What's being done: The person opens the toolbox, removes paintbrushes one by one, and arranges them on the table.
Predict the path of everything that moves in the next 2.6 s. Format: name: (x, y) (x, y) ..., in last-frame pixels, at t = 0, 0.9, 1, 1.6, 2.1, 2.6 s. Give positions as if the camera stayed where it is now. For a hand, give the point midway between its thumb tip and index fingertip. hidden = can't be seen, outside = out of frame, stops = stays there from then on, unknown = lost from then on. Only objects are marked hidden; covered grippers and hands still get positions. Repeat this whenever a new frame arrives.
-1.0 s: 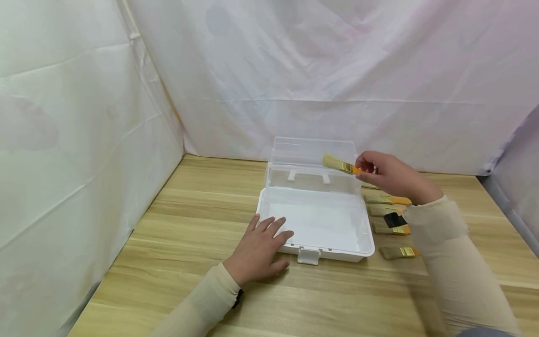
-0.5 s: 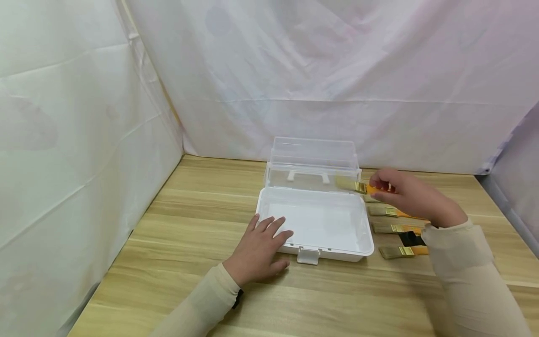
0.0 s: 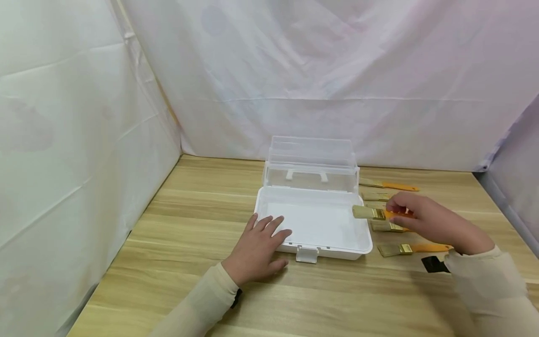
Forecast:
paintbrush with orange handle: (385, 214) (422, 259) (425, 264) (427, 267) (424, 269) hidden
right hand: (393, 220) (429, 264) (431, 268) (432, 272) (431, 274) unknown

